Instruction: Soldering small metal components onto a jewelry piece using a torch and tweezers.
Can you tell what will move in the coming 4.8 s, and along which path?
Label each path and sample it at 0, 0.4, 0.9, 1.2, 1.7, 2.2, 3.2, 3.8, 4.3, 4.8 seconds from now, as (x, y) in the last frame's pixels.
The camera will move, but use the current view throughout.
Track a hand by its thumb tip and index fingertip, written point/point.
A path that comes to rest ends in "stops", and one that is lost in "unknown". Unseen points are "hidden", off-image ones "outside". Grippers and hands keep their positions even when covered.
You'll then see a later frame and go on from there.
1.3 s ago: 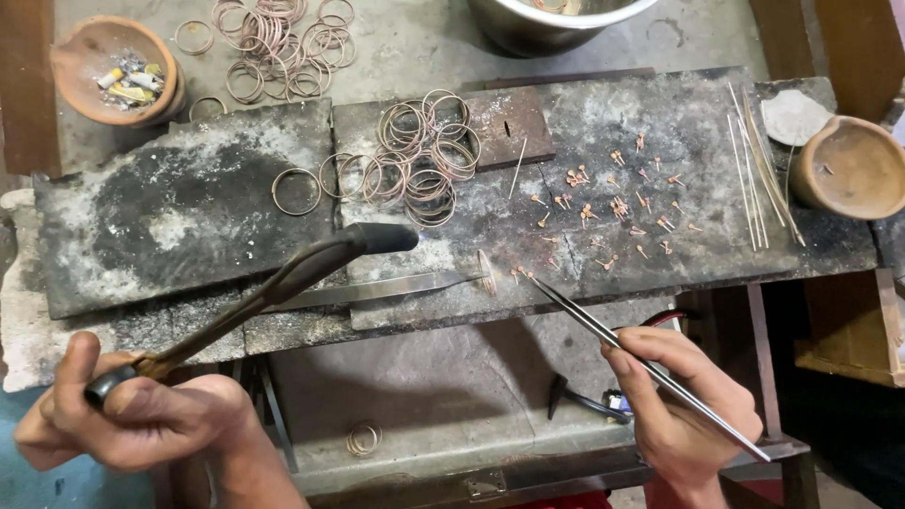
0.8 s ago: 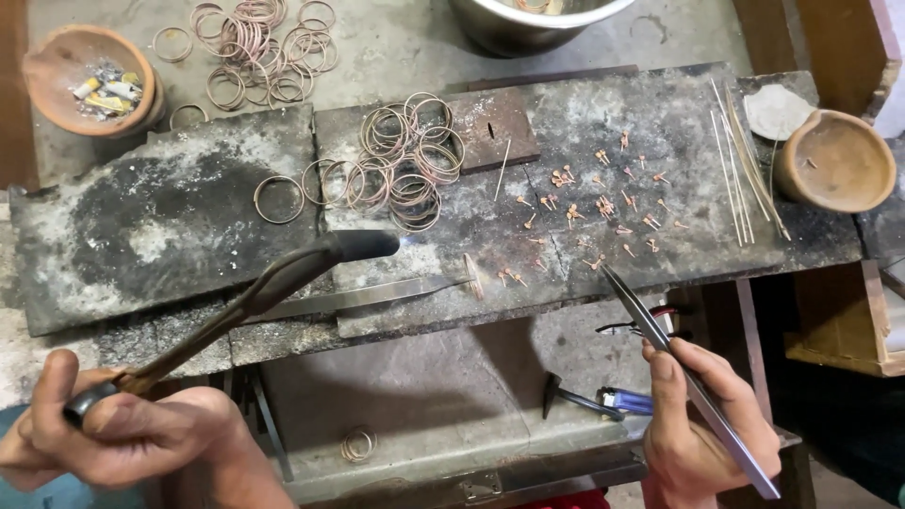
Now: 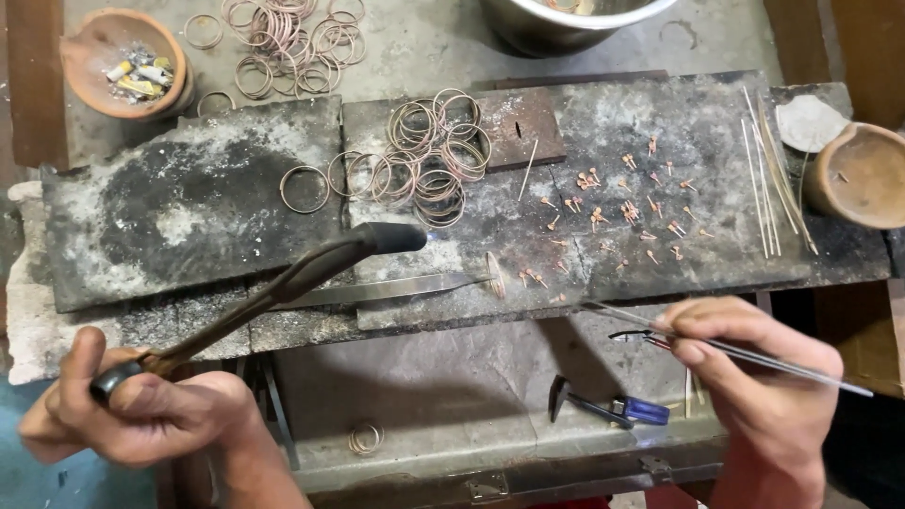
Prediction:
long steel tweezers: (724, 348) (698, 316) (711, 334) (656, 349) (667, 350) (632, 376) (627, 379) (606, 387) (601, 401) (660, 354)
small copper pin: (560, 298) (536, 281) (535, 280) (527, 279) (534, 279) (529, 278) (522, 282) stops
left hand: (127, 397)/(92, 330) (129, 389)/(89, 325) (125, 384)/(92, 322) (132, 379)/(98, 320) (130, 383)/(96, 324) (120, 397)/(88, 331) (121, 393)/(93, 328) (112, 398)/(83, 333) stops
right hand: (676, 354)/(685, 330) (649, 334)/(646, 319) (654, 335)/(659, 309) (628, 344)/(635, 329) (639, 345)/(653, 329) (609, 366)/(623, 356) (606, 364)/(620, 354) (582, 368)/(595, 356) (576, 358)/(579, 358) (621, 353)/(629, 336)

